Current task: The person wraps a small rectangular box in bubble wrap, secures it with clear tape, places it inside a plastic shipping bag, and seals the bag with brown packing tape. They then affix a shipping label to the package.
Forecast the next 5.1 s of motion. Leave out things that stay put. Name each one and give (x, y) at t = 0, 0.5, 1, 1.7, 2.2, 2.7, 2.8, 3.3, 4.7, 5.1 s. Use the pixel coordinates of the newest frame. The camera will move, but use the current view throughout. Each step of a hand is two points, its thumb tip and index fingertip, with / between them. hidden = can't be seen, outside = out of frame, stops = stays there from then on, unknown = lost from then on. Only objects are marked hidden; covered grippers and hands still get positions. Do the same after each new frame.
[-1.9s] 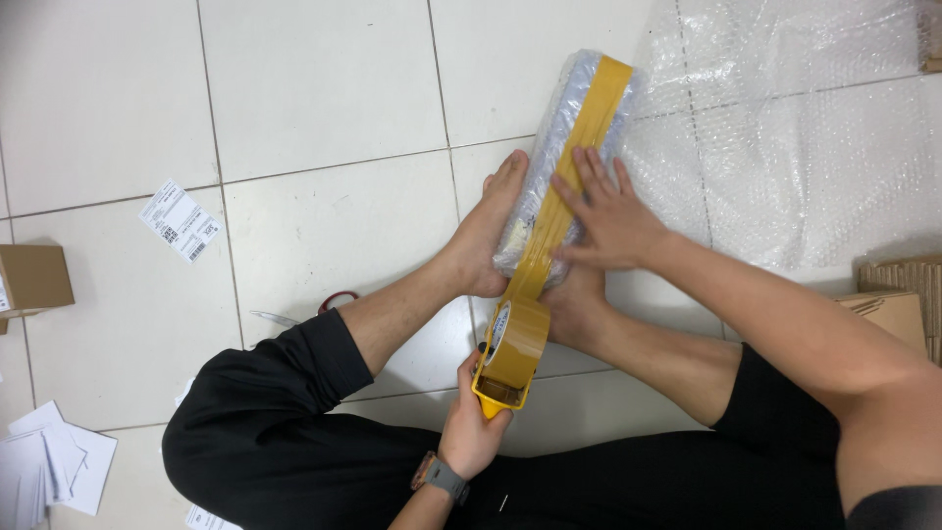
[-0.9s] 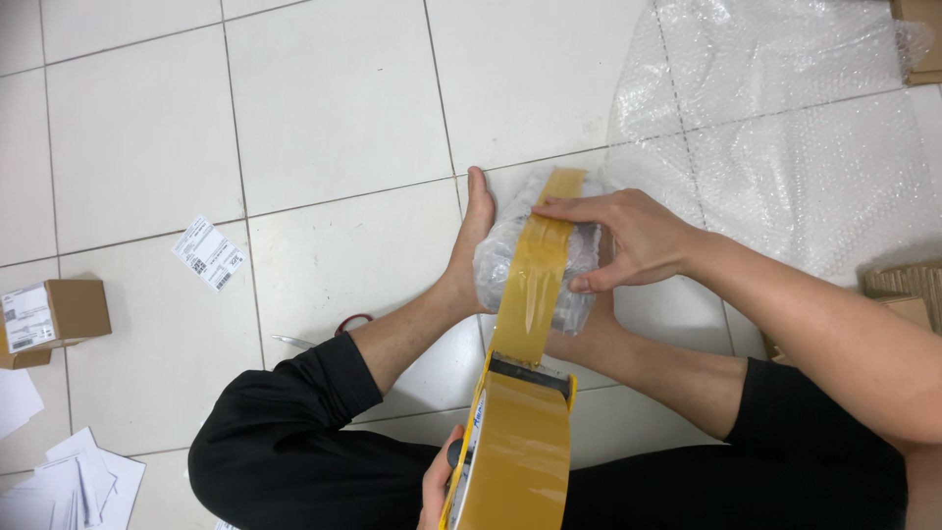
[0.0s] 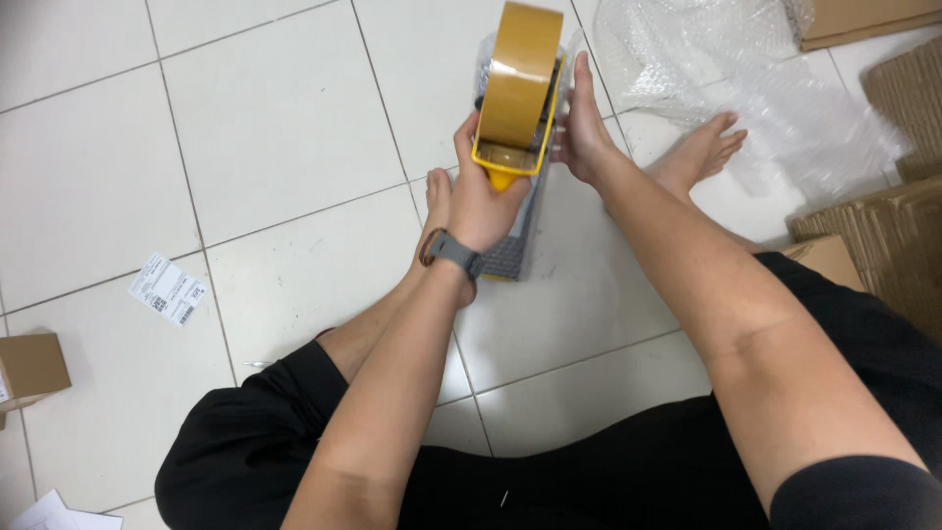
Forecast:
bubble-wrapped package with brown tape: (523, 169) (514, 175) (520, 184) (518, 176) (518, 167) (529, 163) (529, 163) (529, 163) (503, 277) (547, 144)
yellow tape dispenser with brown tape: (518, 103) (535, 79) (494, 357) (437, 369) (402, 342) (499, 306) (519, 304) (531, 388) (485, 433) (553, 52)
left hand: (526, 174)/(478, 112) (544, 156)/(497, 111) (482, 163)/(512, 167) (464, 419)/(440, 391) (446, 391)/(410, 364) (518, 360)/(466, 293) (517, 314)/(461, 240) (434, 112)/(428, 154) (428, 147)/(440, 158) (554, 130)/(508, 86)
right hand: (584, 54)/(542, 79) (538, 91)/(528, 80) (561, 103)/(544, 108) (490, 285)/(478, 223) (485, 268)/(515, 210) (526, 234)/(503, 249) (525, 228)/(506, 236) (591, 17)/outside (551, 299)/(476, 238) (613, 19)/(590, 9)

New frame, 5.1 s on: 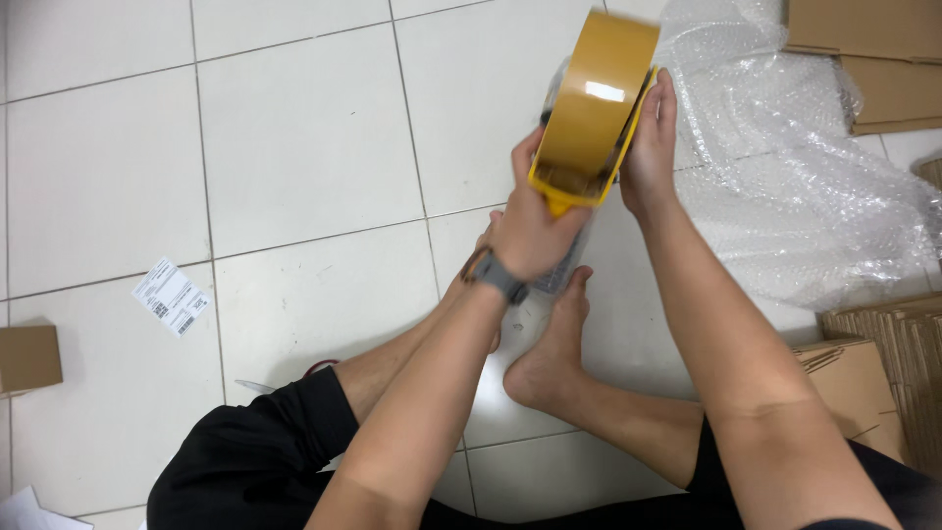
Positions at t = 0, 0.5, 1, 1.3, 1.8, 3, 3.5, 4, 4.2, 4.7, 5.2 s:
bubble-wrapped package with brown tape: (574, 199) (562, 249) (562, 228) (558, 222) (536, 219) (511, 240) (511, 240) (511, 240) (503, 239) (513, 251) (512, 240)
yellow tape dispenser with brown tape: (593, 118) (579, 208) (489, 422) (476, 397) (368, 400) (502, 395) (552, 445) (515, 424) (514, 411) (513, 402) (551, 356)
left hand: (584, 197)/(542, 143) (552, 219)/(560, 204) (504, 367)/(496, 326) (488, 454)/(468, 422) (408, 459)/(375, 428) (392, 200)/(430, 200) (395, 195)/(432, 195) (400, 193)/(439, 197) (392, 192)/(439, 190) (402, 193)/(436, 206) (480, 298)/(487, 269)
right hand: (659, 89)/(635, 72) (606, 166)/(585, 157) (603, 164)/(616, 143) (518, 315)/(514, 267) (519, 329)/(515, 268) (520, 324)/(501, 328) (590, 239)/(592, 246) (582, 220)/(603, 165) (580, 304)/(575, 222) (593, 298)/(602, 246) (590, 281)/(585, 253)

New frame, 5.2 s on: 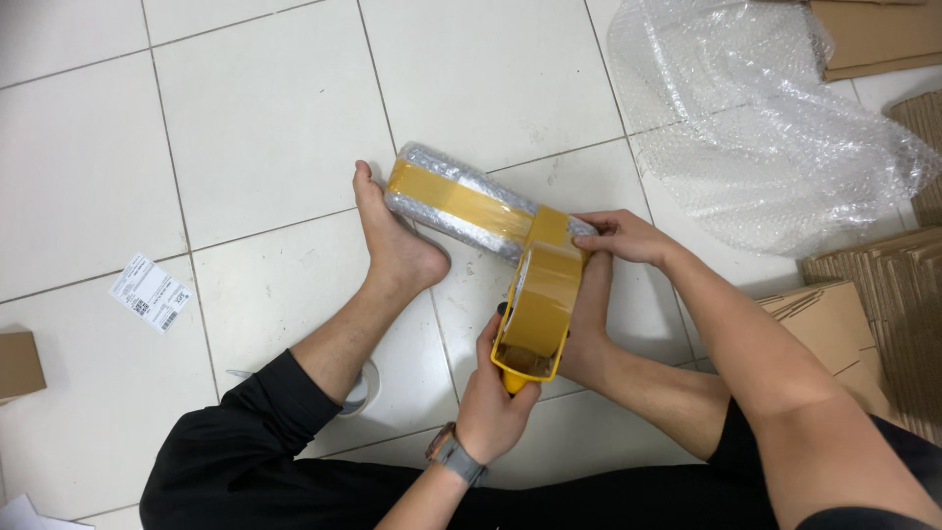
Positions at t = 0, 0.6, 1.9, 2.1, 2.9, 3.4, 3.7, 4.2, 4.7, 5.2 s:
bubble-wrapped package with brown tape: (492, 209) (483, 206) (507, 201) (507, 201) (505, 233) (501, 224) (503, 220) (504, 218) (515, 193) (502, 191)
yellow tape dispenser with brown tape: (536, 317) (462, 338) (505, 344) (464, 360) (484, 331) (492, 300) (478, 336) (416, 326) (385, 316) (442, 298)
left hand: (460, 263)/(467, 236) (480, 386)/(465, 365) (480, 400)/(445, 323) (454, 409)/(418, 340) (476, 387)/(441, 328) (488, 363)/(449, 300) (479, 369)/(442, 314) (438, 378)/(417, 354) (415, 372)/(390, 349) (359, 169)/(381, 176)
right hand: (572, 244)/(566, 217) (540, 258)/(547, 208) (534, 184)/(546, 166) (547, 130)/(569, 110) (554, 250)/(545, 215) (559, 251)/(558, 212) (559, 233)/(556, 211) (491, 257)/(495, 193) (509, 199)/(515, 169) (464, 235)/(449, 262)

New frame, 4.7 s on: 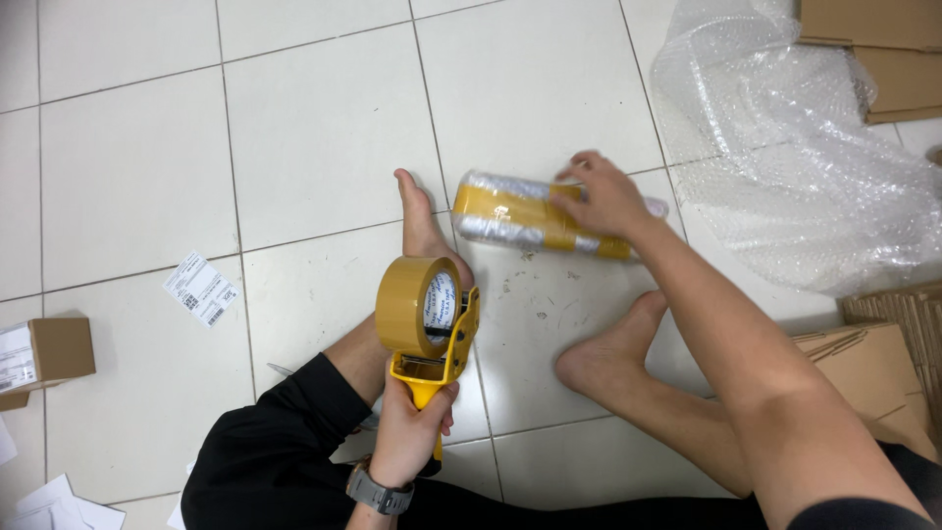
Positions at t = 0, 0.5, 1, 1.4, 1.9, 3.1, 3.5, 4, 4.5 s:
bubble-wrapped package with brown tape: (556, 216) (547, 214) (547, 214) (547, 214) (546, 252) (542, 237) (544, 248) (540, 234) (500, 218)
yellow tape dispenser with brown tape: (427, 327) (486, 312) (500, 389) (476, 359) (486, 368) (471, 336) (474, 334) (322, 321) (187, 421)
left hand: (452, 383)/(429, 359) (423, 186)/(434, 194) (390, 160)/(420, 187) (388, 165)/(418, 189) (390, 164)/(430, 187) (486, 351)/(442, 299) (488, 376)/(443, 328) (360, 378)/(337, 360) (217, 451)/(151, 431)
right hand: (549, 222)/(555, 193) (508, 254)/(491, 278) (517, 140)/(525, 143) (531, 228)/(531, 160) (550, 261)/(542, 227) (545, 290)/(540, 225) (557, 268)/(540, 232) (486, 245)/(493, 193) (503, 176)/(532, 107)

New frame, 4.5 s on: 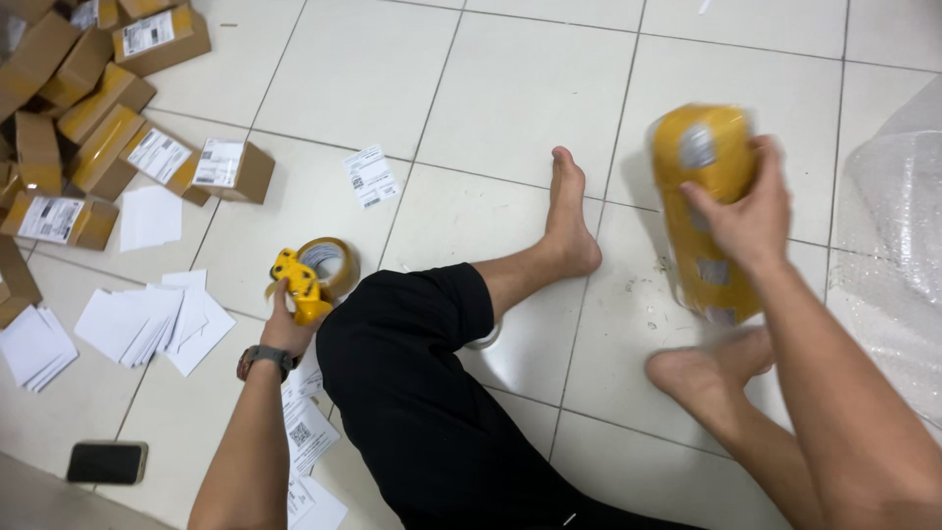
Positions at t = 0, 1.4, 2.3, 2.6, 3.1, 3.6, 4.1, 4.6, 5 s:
bubble-wrapped package with brown tape: (706, 211) (590, 275) stops
white shipping label: (371, 177) (555, 255) (595, 270) stops
roll of clear tape: (480, 330) (480, 330) (480, 330) (483, 325) (502, 305) (591, 348) (662, 337) (657, 307) (673, 290)
left hand: (318, 316)/(278, 275) (548, 245)/(555, 224) (585, 283)/(591, 255) (510, 335)/(501, 311) (502, 316)/(502, 292) (588, 335)/(602, 314) (588, 303)/(597, 266) (641, 319)/(635, 275) (654, 323)/(656, 284)
right hand: (688, 189)/(749, 139) (637, 287)/(637, 275) (580, 329)/(607, 306) (591, 309)/(614, 270) (584, 304)/(587, 273) (609, 359)/(593, 340) (677, 357)/(664, 356) (661, 342)/(654, 333) (697, 309)/(671, 303)

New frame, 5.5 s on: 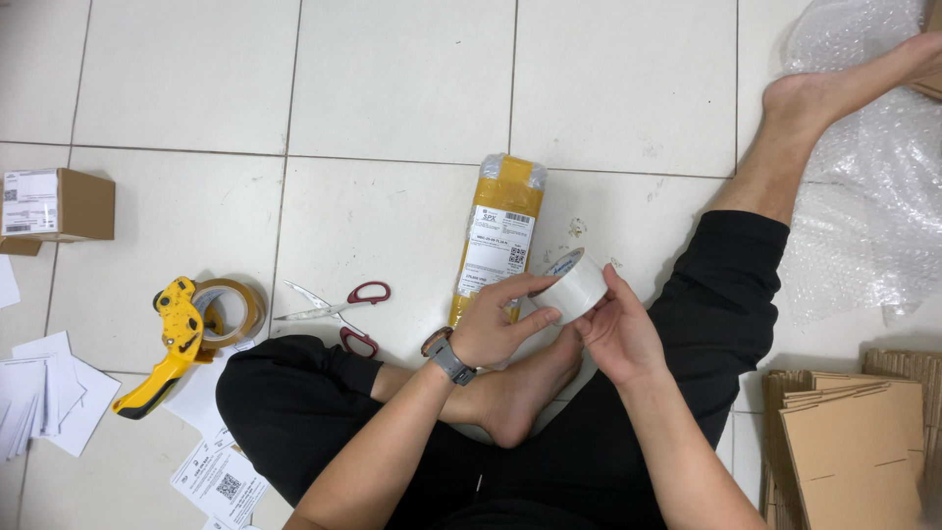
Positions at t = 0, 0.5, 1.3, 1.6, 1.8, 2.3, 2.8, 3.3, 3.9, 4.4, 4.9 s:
roll of clear tape: (568, 287) (548, 298) (540, 315) (576, 280) (578, 283) (589, 285) (573, 287) (564, 276) (554, 251) (560, 242) (560, 242)
red-handled scissors: (336, 311) (336, 311) (336, 311) (336, 311) (336, 311) (336, 311) (336, 311) (336, 311) (336, 311) (368, 293) (560, 262)
left hand: (557, 314)/(559, 280) (554, 297)/(532, 303) (543, 282)/(536, 285) (546, 296)/(544, 258) (531, 284)/(534, 267) (541, 289)/(540, 274) (533, 285)/(527, 281) (537, 273)/(533, 274) (452, 239)/(434, 226) (399, 287)/(317, 278) (496, 229)/(453, 199)
right hand: (610, 271)/(583, 268) (576, 291)/(554, 287) (563, 328)/(566, 317) (554, 319)/(577, 306) (546, 328)/(571, 314) (559, 332)/(578, 316) (552, 332)/(566, 315) (556, 313)/(567, 291) (547, 233)/(557, 253) (549, 265)/(547, 256) (564, 282)/(568, 258)

